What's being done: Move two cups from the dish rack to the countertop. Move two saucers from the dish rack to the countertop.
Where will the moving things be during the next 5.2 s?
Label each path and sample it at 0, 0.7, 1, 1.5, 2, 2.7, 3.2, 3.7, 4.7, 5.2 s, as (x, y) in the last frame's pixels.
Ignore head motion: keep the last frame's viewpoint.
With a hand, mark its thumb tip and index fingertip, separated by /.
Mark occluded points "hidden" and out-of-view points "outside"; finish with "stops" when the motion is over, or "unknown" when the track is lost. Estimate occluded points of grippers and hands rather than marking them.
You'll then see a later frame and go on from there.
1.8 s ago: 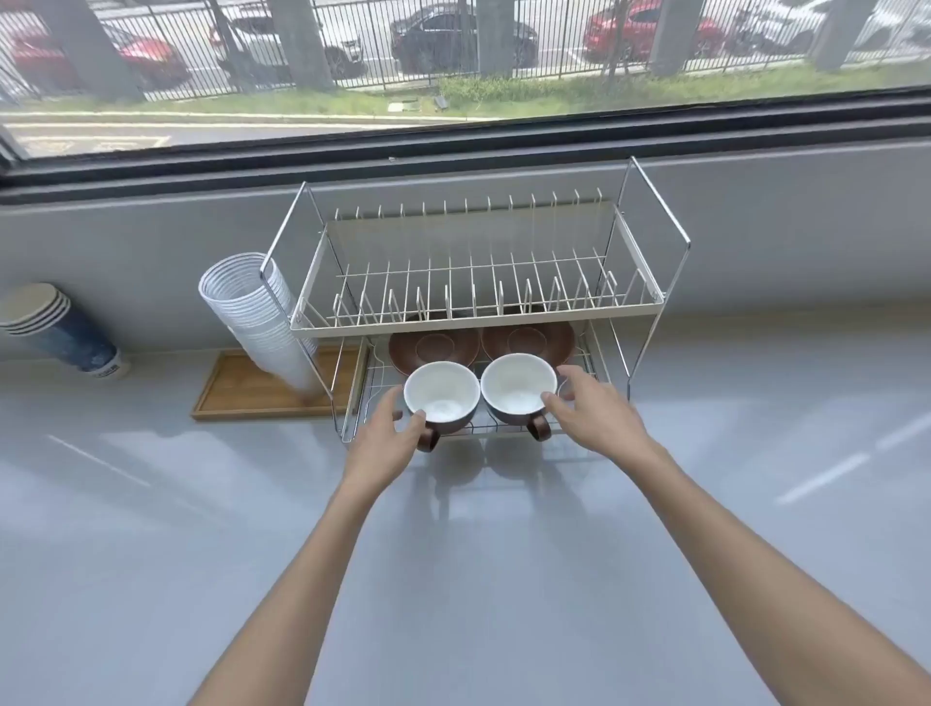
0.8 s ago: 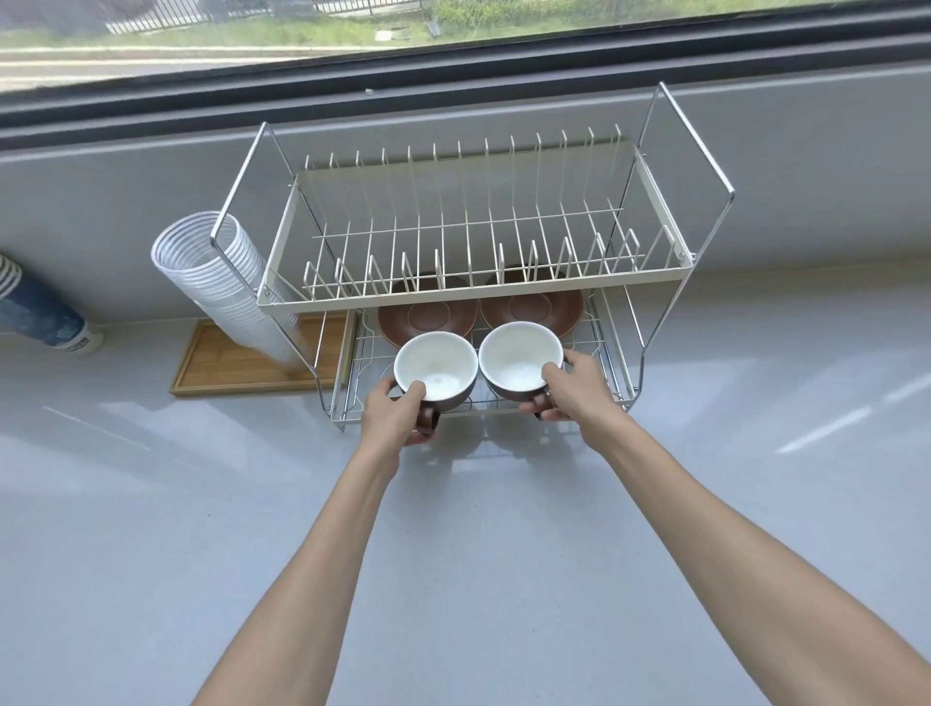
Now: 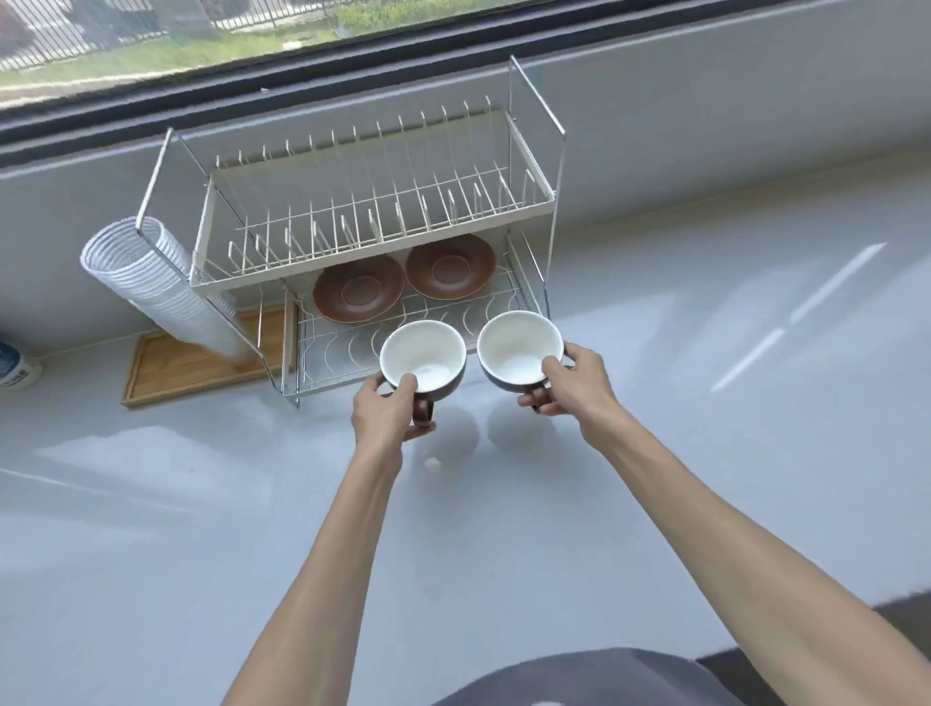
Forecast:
brown cup with white interior: (423, 360) (592, 400) (614, 385) (626, 373) stops
brown cup with white interior: (519, 351) (694, 402) (715, 385) (718, 370) stops
left hand: (409, 385)/(397, 376) (578, 430)/(559, 409) (601, 414)/(581, 393) (614, 402)/(595, 382) (611, 403)/(592, 384) (617, 395)/(596, 391) (586, 407)/(570, 396) (475, 396)/(462, 360) (445, 296)/(426, 281) (437, 278)/(414, 271)
right hand: (554, 372)/(538, 352) (731, 434)/(711, 405) (749, 413)/(734, 386) (751, 394)/(738, 368) (748, 393)/(733, 367) (747, 389)/(733, 378) (716, 392)/(726, 396) (535, 381)/(535, 340) (461, 279)/(462, 256) unknown

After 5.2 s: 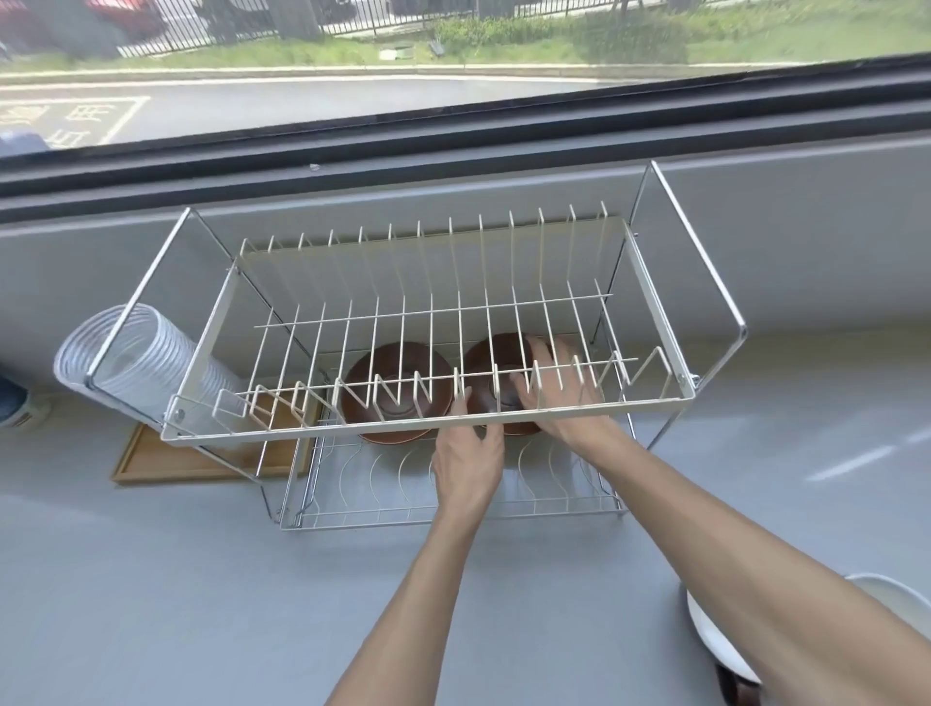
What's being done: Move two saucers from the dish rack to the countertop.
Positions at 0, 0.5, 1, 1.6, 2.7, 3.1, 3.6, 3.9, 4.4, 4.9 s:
brown saucer: (511, 381) (509, 393) (517, 433) (518, 518) outside outside outside outside outside outside
left hand: (493, 410)/(466, 387) (501, 416)/(456, 384) (493, 457)/(450, 427) (457, 551)/(475, 513) outside outside outside outside outside (532, 699)/(516, 629)

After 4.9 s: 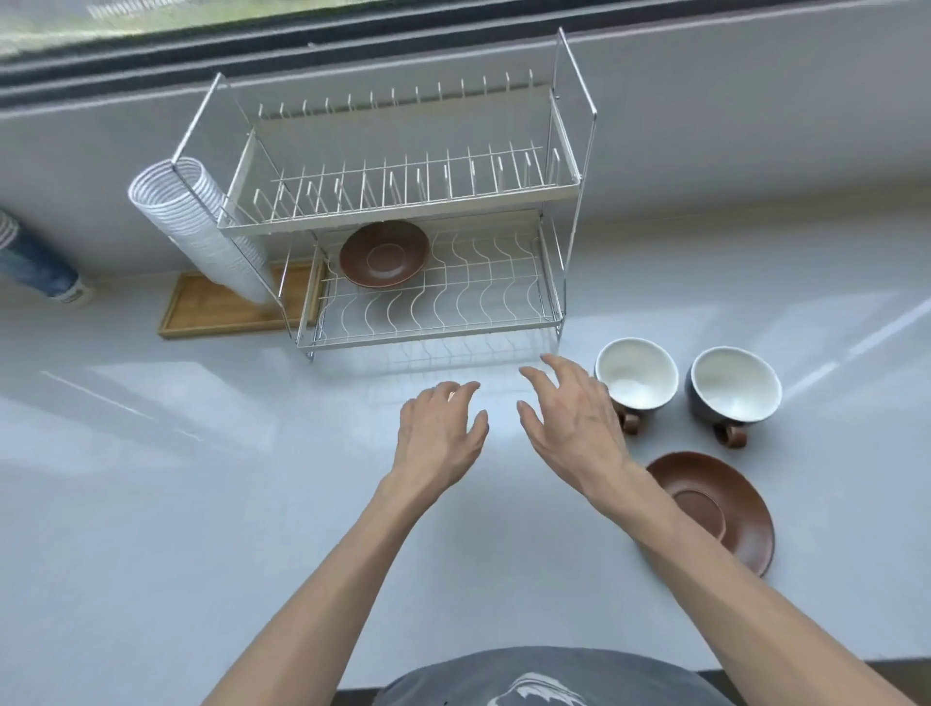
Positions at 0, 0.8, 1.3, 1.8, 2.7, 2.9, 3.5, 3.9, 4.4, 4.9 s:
brown saucer: (384, 255) (384, 255) (384, 255) (385, 255) (426, 309) (439, 331) (477, 413) (524, 464) (551, 486) (547, 481)
left hand: (479, 408)/(471, 381) (366, 304)/(358, 276) (357, 255)/(347, 251) (362, 245)/(353, 256) (393, 290)/(380, 275) (405, 313)/(391, 296) (444, 389)/(430, 366) (497, 434)/(481, 409) (529, 451)/(509, 428) (530, 451)/(510, 428)
right hand: (528, 411)/(532, 380) (438, 308)/(439, 283) (402, 256)/(409, 245) (399, 238)/(412, 228) (442, 282)/(459, 270) (458, 305)/(472, 293) (506, 396)/(516, 381) (561, 457)/(567, 440) (590, 481)/(594, 466) (584, 479)/(587, 463)

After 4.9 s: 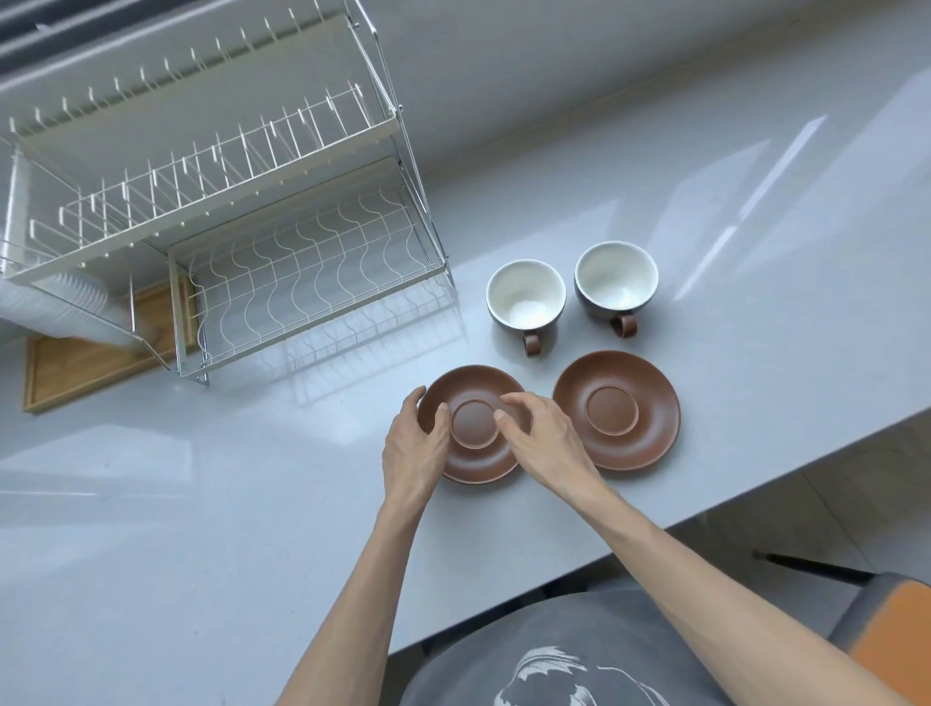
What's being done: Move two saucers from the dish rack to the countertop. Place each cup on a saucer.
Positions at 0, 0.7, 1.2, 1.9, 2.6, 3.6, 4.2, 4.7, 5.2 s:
brown cup with white interior: (615, 281) (615, 281) (615, 281) (613, 283) (633, 295) (625, 401) stops
left hand: (444, 402)/(424, 385) (524, 362)/(515, 347) (625, 299)/(600, 264) (598, 289)/(570, 262) (602, 302)/(591, 270) (590, 404)/(589, 372) (589, 406)/(591, 376) (586, 395)/(591, 370) (524, 364)/(528, 348)
right hand: (500, 411)/(503, 394) (587, 342)/(581, 322) (656, 289)/(653, 268) (658, 270)/(650, 252) (685, 295)/(666, 271) (674, 404)/(658, 375) (669, 408)/(658, 379) (668, 395)/(661, 377) (617, 328)/(616, 309)

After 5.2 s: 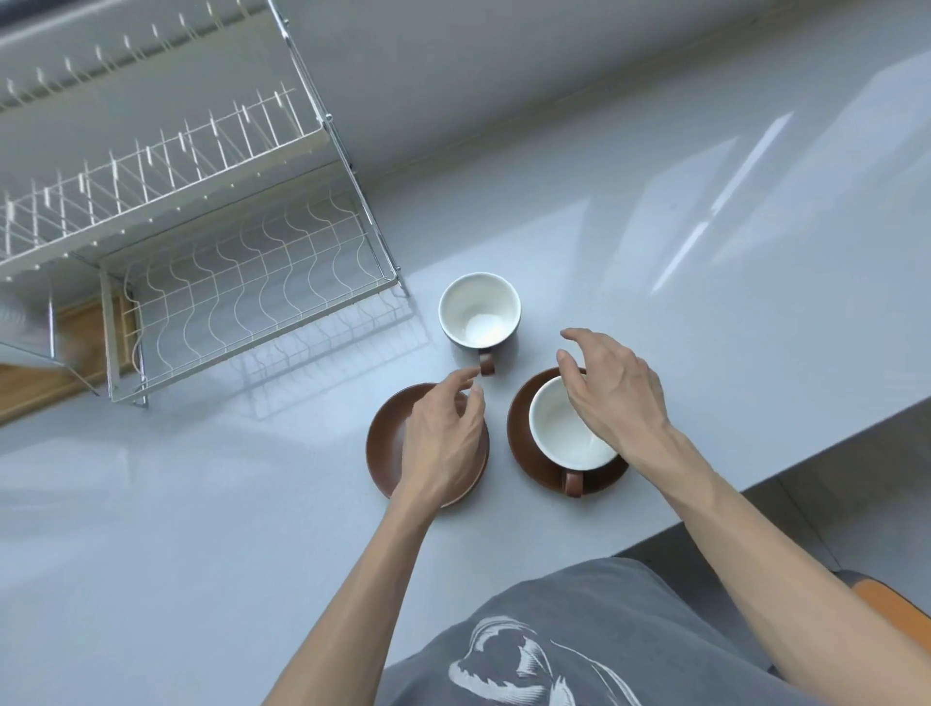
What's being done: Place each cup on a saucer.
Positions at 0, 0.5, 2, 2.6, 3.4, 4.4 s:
brown cup with white interior: (480, 313) (480, 313) (443, 361) (416, 443) stops
left hand: (472, 389)/(478, 370) (460, 325)/(448, 289) (412, 376)/(421, 341) (380, 458)/(394, 418) (377, 460)/(385, 421) (362, 445)/(369, 424)
right hand: (568, 350)/(568, 328) (511, 318)/(516, 284) (471, 347)/(480, 321) (442, 428)/(449, 393) (435, 431)/(443, 395) (453, 400)/(456, 385)

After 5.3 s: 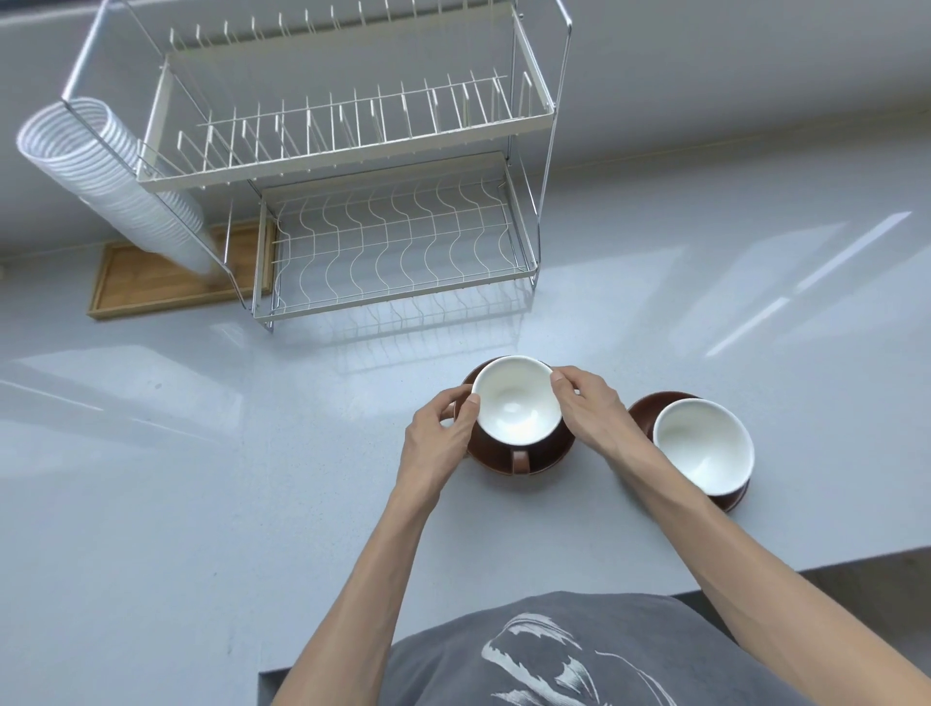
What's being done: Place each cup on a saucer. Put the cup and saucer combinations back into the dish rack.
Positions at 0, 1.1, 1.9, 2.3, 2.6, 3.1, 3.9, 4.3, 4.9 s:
brown cup with white interior: (516, 402) (447, 230) (446, 190) (448, 195) stops
brown cup with white interior: (703, 448) (703, 448) (703, 448) (703, 448) (703, 448) (703, 448) (703, 448) (703, 448) (681, 445)
brown saucer: (685, 453) (685, 453) (685, 453) (685, 453) (685, 453) (685, 453) (685, 453) (685, 453) (664, 456)
brown saucer: (515, 416) (454, 260) (452, 217) stops
left hand: (481, 392)/(480, 384) (402, 222)/(406, 221) (417, 185)/(413, 183) (419, 200)/(421, 206) (411, 203)/(411, 207) (462, 262)/(456, 249) (628, 415)/(622, 385) (656, 430)/(647, 398) (669, 428)/(652, 407)
right hand: (559, 370)/(544, 391) (485, 197)/(471, 221) (477, 160)/(470, 178) (480, 174)/(468, 181) (473, 184)/(485, 196) (498, 249)/(504, 235) (703, 419)/(701, 401) (734, 445)/(748, 418) (747, 440)/(734, 419)

